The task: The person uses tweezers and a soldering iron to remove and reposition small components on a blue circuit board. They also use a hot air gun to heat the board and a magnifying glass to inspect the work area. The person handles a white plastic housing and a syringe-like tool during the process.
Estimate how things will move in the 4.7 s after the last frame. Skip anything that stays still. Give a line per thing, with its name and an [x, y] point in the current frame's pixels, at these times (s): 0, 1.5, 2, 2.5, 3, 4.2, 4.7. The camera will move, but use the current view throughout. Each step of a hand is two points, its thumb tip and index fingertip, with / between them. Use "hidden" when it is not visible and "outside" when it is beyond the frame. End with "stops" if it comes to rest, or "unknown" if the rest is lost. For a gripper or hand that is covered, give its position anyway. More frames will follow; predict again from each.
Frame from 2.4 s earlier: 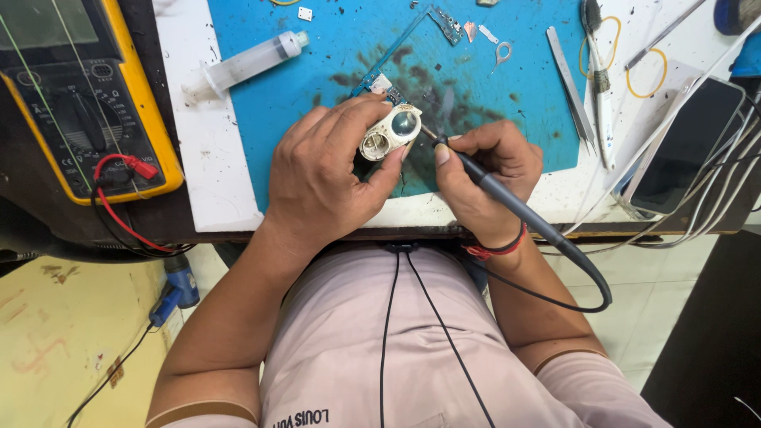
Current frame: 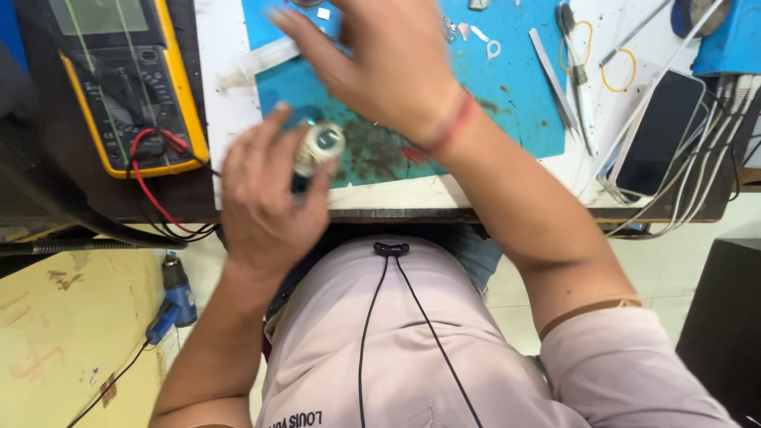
white folding magnifier loupe: [319, 149] hidden hidden hidden hidden [274, 118] [274, 118]
translucent flux syringe: [264, 58] [311, 50] [313, 51] [314, 53] [285, 8] hidden hidden
metal tweezers: [553, 81] [421, 72] [421, 75] [423, 80] [474, 107] [448, 138] [457, 128]
left hand: [328, 163]/[304, 127] [332, 59]/[312, 54] [332, 60]/[313, 53] [334, 60]/[316, 54] [301, 41]/outside [372, 133]/[361, 106] outside/[78, 187]

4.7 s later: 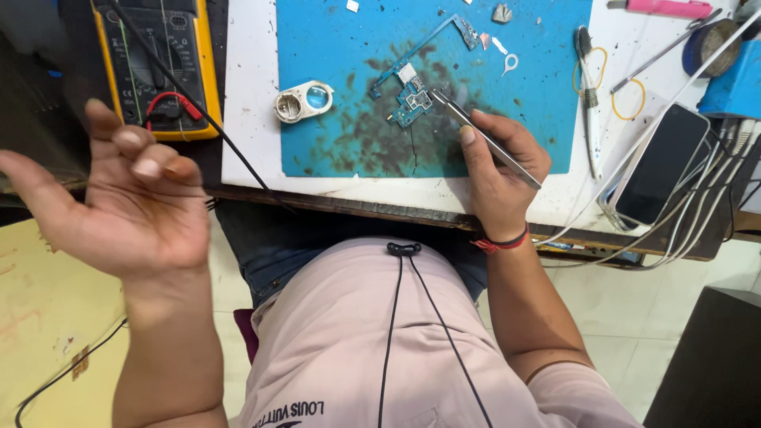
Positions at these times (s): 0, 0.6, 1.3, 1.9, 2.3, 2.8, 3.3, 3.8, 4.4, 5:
metal tweezers: [485, 139] [481, 141] [480, 142] [484, 145] [484, 145] [481, 157] stops
black and yellow hot air gun: hidden hidden hidden [318, 162] [325, 103] [371, 35] [362, 31] [364, 35] stops
left hand: [14, 174]/[117, 145] [0, 139]/[55, 99] [48, 217]/[81, 203] [375, 142]/[344, 146] [397, 90]/[365, 114] outside/[370, 15] outside/[370, 6] outside/[372, 11] outside/[376, 20] outside/[379, 15]
right hand: [469, 133]/[478, 118] [463, 133]/[471, 119] [462, 134]/[469, 120] [467, 137]/[475, 123] [463, 141]/[475, 129] [458, 145]/[468, 138] stops

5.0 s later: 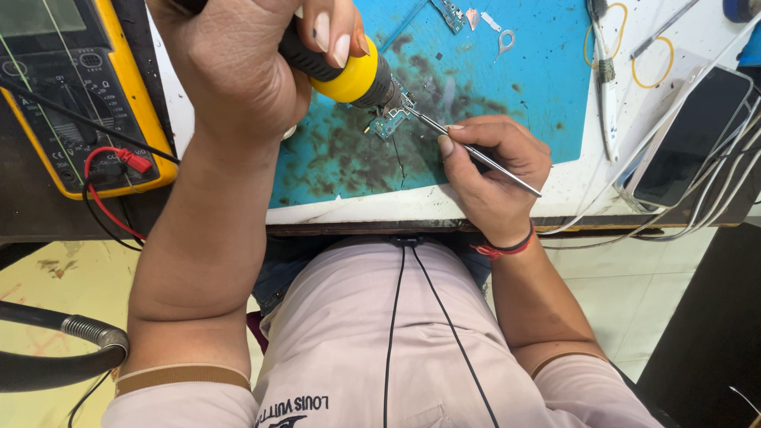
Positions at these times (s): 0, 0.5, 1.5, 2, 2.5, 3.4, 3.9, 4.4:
metal tweezers: [473, 152] [477, 152] [476, 128] stops
left hand: outside/[315, 17] outside/[321, 29] outside/[312, 28] outside/[315, 22] outside/[319, 23] outside/[321, 20] outside/[314, 19] outside/[335, 13]
right hand: [446, 140]/[456, 132] [451, 139]/[461, 130] [463, 133]/[480, 92] [452, 129]/[459, 110] stops

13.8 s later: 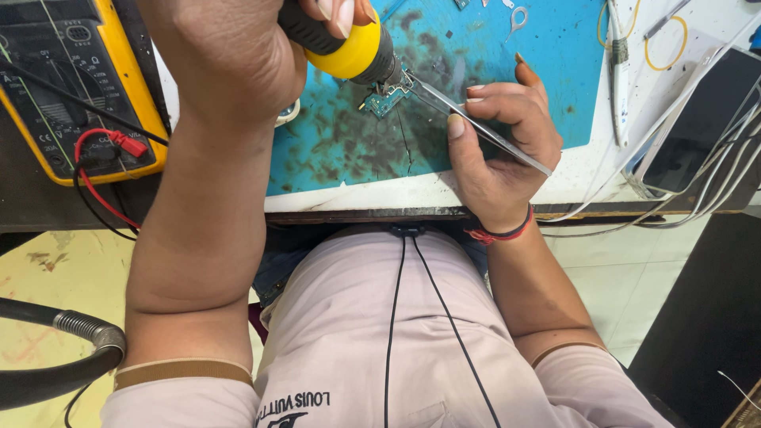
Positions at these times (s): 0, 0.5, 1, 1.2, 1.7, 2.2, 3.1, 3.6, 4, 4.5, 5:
white folding magnifier loupe: [287, 114] [287, 114] [287, 114] [287, 114] [287, 114] [287, 114] [287, 114] [257, 106] [329, 106] [382, 96] [380, 94]
metal tweezers: [482, 126] [481, 125] [493, 122] [504, 120] [507, 119] [508, 121] [510, 118] [514, 117] [517, 106] [456, 97] [454, 96]
black and yellow hot air gun: hidden hidden [275, 13] [258, 9] [53, 185] hidden hidden hidden hidden hidden hidden
right hand: [455, 118]/[476, 111] [454, 118]/[475, 111] [471, 112]/[490, 106] [480, 108]/[499, 100] [492, 107]/[504, 108] [492, 103]/[504, 106] [494, 101]/[508, 101] [495, 104]/[510, 99] [509, 104]/[509, 75] [431, 122]/[438, 89] [426, 126]/[437, 90]

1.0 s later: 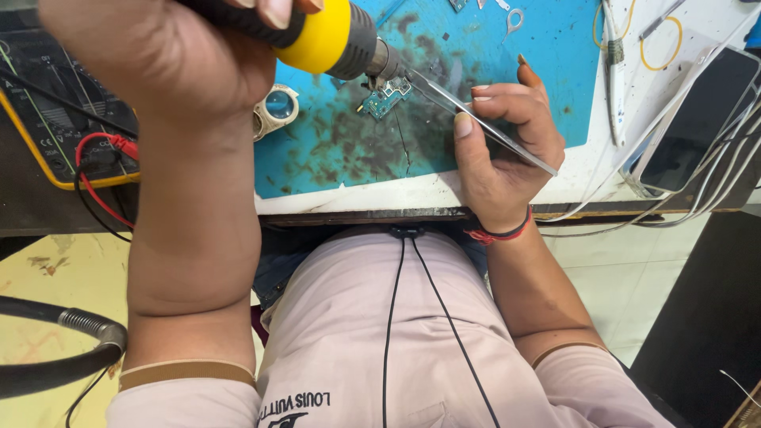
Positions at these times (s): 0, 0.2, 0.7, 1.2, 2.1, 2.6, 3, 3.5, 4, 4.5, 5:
white folding magnifier loupe: [272, 112] [272, 112] [272, 112] [272, 112] [272, 112] [252, 111] [323, 110] [375, 100] stops
metal tweezers: [485, 124] [496, 121] [500, 121] [501, 123] [502, 119] [506, 118] [509, 108] [448, 100] [446, 98] [459, 108] [476, 116]
black and yellow hot air gun: [268, 20] [251, 16] [50, 189] hidden hidden hidden hidden hidden hidden hidden hidden
left hand: outside outside outside/[1, 225] outside [266, 161]/[210, 113] [268, 133]/[225, 90] [334, 131]/[299, 94] [379, 125]/[363, 75] [379, 125]/[362, 77] stops
right hand: [464, 115]/[482, 108] [473, 110]/[490, 102] [485, 109]/[496, 110] [484, 106]/[496, 108] [487, 103]/[500, 103] [487, 106]/[502, 101] [500, 106]/[500, 77] [424, 125]/[430, 92] [419, 128]/[429, 94] [444, 123]/[448, 90] [457, 104]/[464, 75]

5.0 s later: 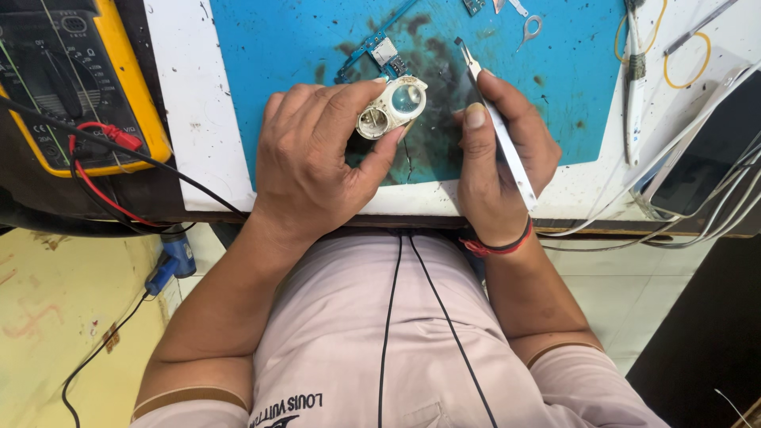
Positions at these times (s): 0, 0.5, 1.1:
right hand: [477, 111]/[487, 82] [466, 115]/[483, 83] [464, 114]/[480, 103]

